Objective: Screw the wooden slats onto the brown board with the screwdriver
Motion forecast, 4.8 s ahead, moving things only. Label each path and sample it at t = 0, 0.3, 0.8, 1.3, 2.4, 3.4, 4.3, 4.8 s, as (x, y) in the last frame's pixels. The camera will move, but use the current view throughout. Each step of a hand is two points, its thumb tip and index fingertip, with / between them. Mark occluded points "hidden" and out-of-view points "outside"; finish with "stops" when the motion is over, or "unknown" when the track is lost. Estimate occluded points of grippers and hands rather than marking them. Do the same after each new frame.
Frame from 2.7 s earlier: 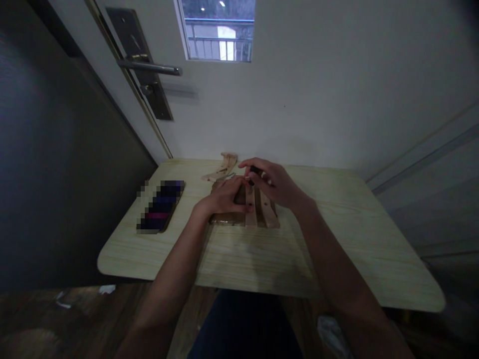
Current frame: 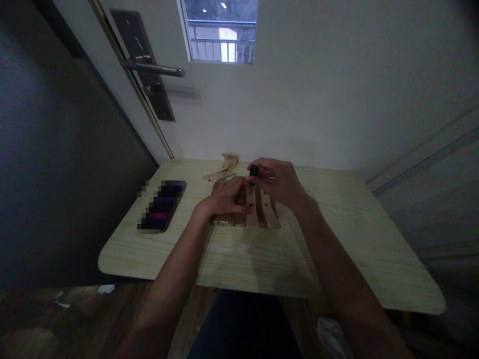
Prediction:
right hand: (248, 178)/(247, 174) (237, 182)/(248, 177) (252, 177)/(240, 166) (248, 178)/(245, 165) (250, 180)/(254, 171) (250, 182)/(252, 163) (249, 180)/(250, 164) (254, 180)/(249, 166)

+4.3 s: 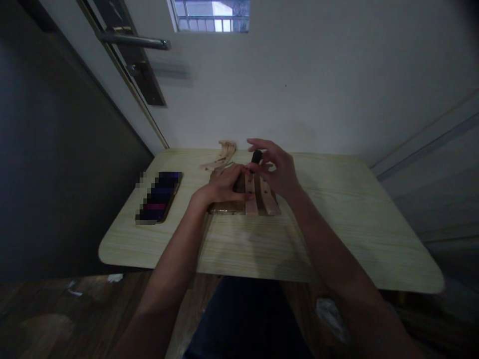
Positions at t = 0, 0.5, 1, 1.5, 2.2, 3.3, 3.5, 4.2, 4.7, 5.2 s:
right hand: (246, 166)/(247, 149) (251, 165)/(246, 151) (245, 168)/(242, 154) (249, 168)/(241, 154) (255, 164)/(243, 152) (250, 163)/(241, 155) (239, 166)/(248, 162) (250, 163)/(244, 154) (250, 165)/(240, 150) (249, 164)/(246, 157)

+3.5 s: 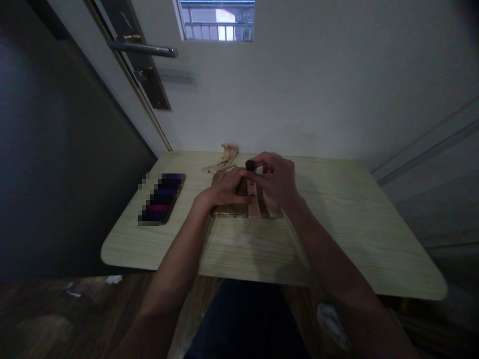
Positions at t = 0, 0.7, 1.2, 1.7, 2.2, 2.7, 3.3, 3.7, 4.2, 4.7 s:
right hand: (242, 169)/(251, 165) (253, 167)/(247, 158) (253, 169)/(243, 153) (252, 167)/(249, 161) (243, 171)/(239, 162) (249, 167)/(251, 160) (253, 170)/(243, 160) (246, 170)/(251, 161) (257, 168)/(246, 159) (252, 166)/(248, 159)

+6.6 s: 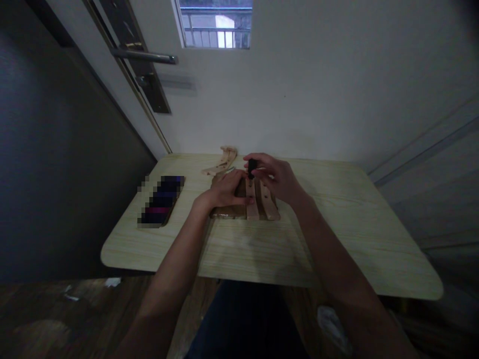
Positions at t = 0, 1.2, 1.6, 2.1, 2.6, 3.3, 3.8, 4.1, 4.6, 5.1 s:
right hand: (252, 171)/(244, 161) (253, 171)/(244, 160) (250, 170)/(249, 164) (253, 169)/(244, 161) (251, 168)/(245, 154) (250, 168)/(245, 157) (253, 171)/(251, 161) (242, 170)/(254, 162) (254, 170)/(248, 158) (245, 169)/(260, 164)

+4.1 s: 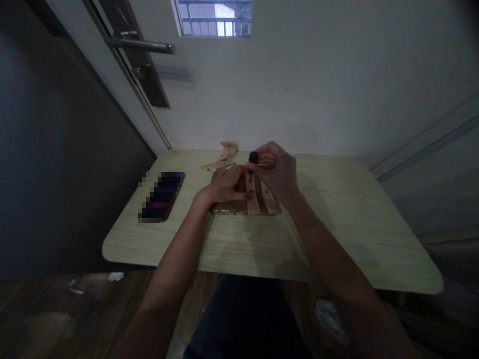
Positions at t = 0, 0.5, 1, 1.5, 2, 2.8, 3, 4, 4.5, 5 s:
black-handled screwdriver: (254, 160) (256, 160) (257, 159) (252, 163) (258, 161) (227, 175) (228, 168) (262, 154) (261, 157) (259, 159)
left hand: (255, 197)/(252, 174) (255, 197)/(252, 176) (254, 197)/(252, 174) (260, 198)/(253, 173) (257, 200)/(254, 172) (256, 198)/(255, 189) (255, 200)/(249, 183) (257, 201)/(252, 176) stops
right hand: (243, 165)/(254, 157) (254, 164)/(248, 153) (246, 163)/(261, 158) (249, 170)/(244, 154) (244, 166)/(261, 160) (234, 183)/(229, 163) (235, 173)/(229, 171) (253, 159)/(257, 158) (253, 163)/(259, 160) (254, 162)/(254, 162)

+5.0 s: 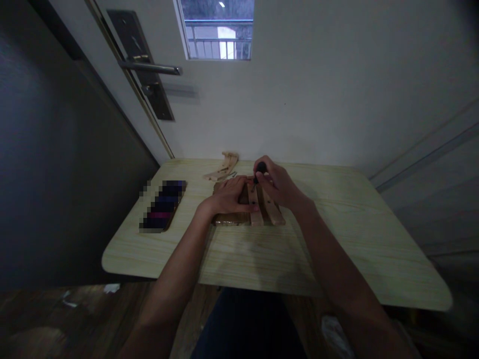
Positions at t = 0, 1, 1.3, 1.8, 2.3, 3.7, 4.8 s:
left hand: (258, 211)/(253, 186) (258, 209)/(254, 185) (259, 210)/(253, 187) (259, 211)/(255, 183) (259, 210)/(254, 186) (259, 209)/(255, 181) (258, 221)/(262, 207)
right hand: (255, 173)/(255, 173) (248, 171)/(256, 166) (265, 170)/(249, 164) (249, 174)/(254, 169) (256, 175)/(248, 164) (246, 177)/(257, 169) (256, 170)/(250, 161)

